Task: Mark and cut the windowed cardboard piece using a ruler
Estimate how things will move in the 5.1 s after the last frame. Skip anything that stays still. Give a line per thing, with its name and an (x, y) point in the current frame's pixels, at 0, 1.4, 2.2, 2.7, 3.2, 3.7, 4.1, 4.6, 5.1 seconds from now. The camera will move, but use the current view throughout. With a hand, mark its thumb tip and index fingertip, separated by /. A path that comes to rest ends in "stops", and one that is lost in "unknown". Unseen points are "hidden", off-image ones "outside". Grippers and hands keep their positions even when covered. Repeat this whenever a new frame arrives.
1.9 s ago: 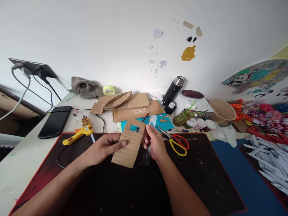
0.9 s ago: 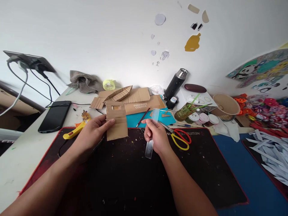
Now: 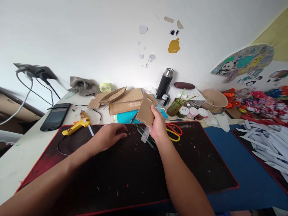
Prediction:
cardboard piece with window cutout: (147, 110) (138, 114) (136, 116) (123, 126) (114, 125) (115, 130) (119, 132) (120, 135) (121, 136)
clear plastic ruler: (150, 124) (145, 126) (143, 127) (136, 131) (132, 134) (133, 134) (136, 130) stops
left hand: (128, 133)/(126, 132) (128, 148)/(137, 136) (129, 144)/(134, 131) (111, 128)/(116, 139) (115, 120)/(117, 124) (112, 120)/(113, 123) (117, 125)/(114, 119) (114, 127)/(111, 117) (115, 132)/(117, 129)
right hand: (150, 104)/(147, 107) (142, 107)/(141, 110) (140, 108)/(138, 111) (126, 116)/(123, 121) (118, 124)/(123, 131) (118, 125)/(124, 131) (132, 111)/(125, 121) (134, 110)/(125, 121) (136, 108)/(126, 122)

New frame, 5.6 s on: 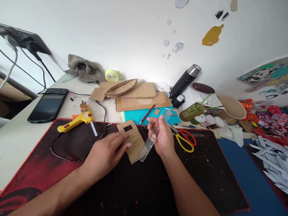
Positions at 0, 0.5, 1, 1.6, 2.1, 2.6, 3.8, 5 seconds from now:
clear plastic ruler: (154, 136) (149, 130) (141, 134) (135, 140) (136, 141) (134, 148) (134, 151) (140, 124)
left hand: (129, 143)/(130, 138) (129, 141)/(125, 147) (123, 142)/(121, 128) (121, 125)/(126, 129) (129, 139)/(133, 129) (129, 148)/(132, 137) (128, 154)/(130, 138) (127, 138)/(129, 136)
right hand: (161, 112)/(147, 120) (159, 114)/(148, 122) (142, 126)/(134, 130) (132, 140)/(127, 131) (136, 140)/(132, 136) (138, 140)/(134, 133) (136, 141)/(133, 135) (135, 135)/(132, 129)

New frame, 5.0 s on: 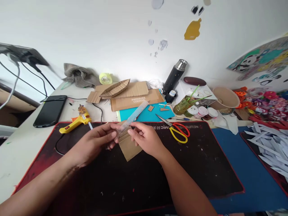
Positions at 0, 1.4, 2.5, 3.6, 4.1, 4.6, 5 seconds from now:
clear plastic ruler: (131, 119) (123, 142) (126, 145) (133, 141) (130, 140) (129, 139) (127, 140)
left hand: (119, 132)/(122, 131) (123, 125)/(120, 131) (114, 121)/(123, 125) (116, 145)/(123, 140) (114, 143)/(120, 139) stops
right hand: (128, 130)/(125, 126) (119, 141)/(126, 147) (118, 141)/(129, 145) (132, 139)/(128, 132) (131, 140)/(129, 133) (130, 146)/(128, 135) (130, 148)/(128, 136)

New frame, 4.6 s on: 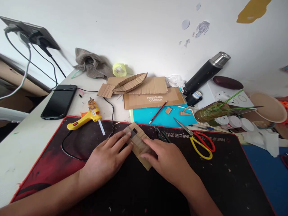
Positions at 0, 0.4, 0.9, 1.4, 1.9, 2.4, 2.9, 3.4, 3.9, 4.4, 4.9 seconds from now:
right hand: (143, 155)/(141, 140) (143, 157)/(141, 141) (142, 156)/(141, 142) (142, 156)/(141, 142) (141, 155)/(141, 142) (140, 154)/(141, 142) (140, 153)/(140, 142) (141, 151)/(141, 142) (140, 150)/(141, 141) (140, 151)/(141, 141) (140, 157)/(141, 141)

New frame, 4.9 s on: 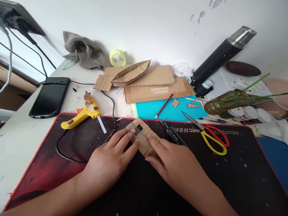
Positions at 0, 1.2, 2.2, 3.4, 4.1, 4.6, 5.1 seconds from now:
cardboard piece with window cutout: (144, 140) (134, 132) (137, 128) stops
clear plastic ruler: (146, 142) (161, 129) (179, 122) (173, 153) (183, 174) stops
red pencil: (164, 106) (164, 106) (164, 106) (164, 106) (164, 106) (168, 108) (179, 129)
dark green-black craft cutter: (173, 134) (186, 129) (198, 123) (205, 133) stops
left hand: (129, 147)/(136, 142) (134, 148)/(140, 141) (138, 144)/(140, 137) (139, 151)/(149, 139) (136, 150)/(146, 143) (135, 149)/(146, 142) (135, 158)/(149, 146)
right hand: (148, 156)/(147, 138) (162, 135)/(159, 121) (178, 127)/(172, 117) (165, 159)/(164, 147) (170, 118)/(163, 112) (164, 109)/(162, 107) (192, 118)/(183, 121)

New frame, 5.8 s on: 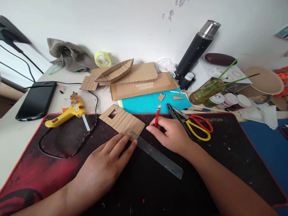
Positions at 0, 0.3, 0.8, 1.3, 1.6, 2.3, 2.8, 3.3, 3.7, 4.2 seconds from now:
red pencil: (157, 117) (170, 117) (172, 126) stops
right hand: (148, 125)/(151, 130) (151, 119)/(148, 124) (148, 122)/(146, 127) (148, 121)/(147, 127) stops

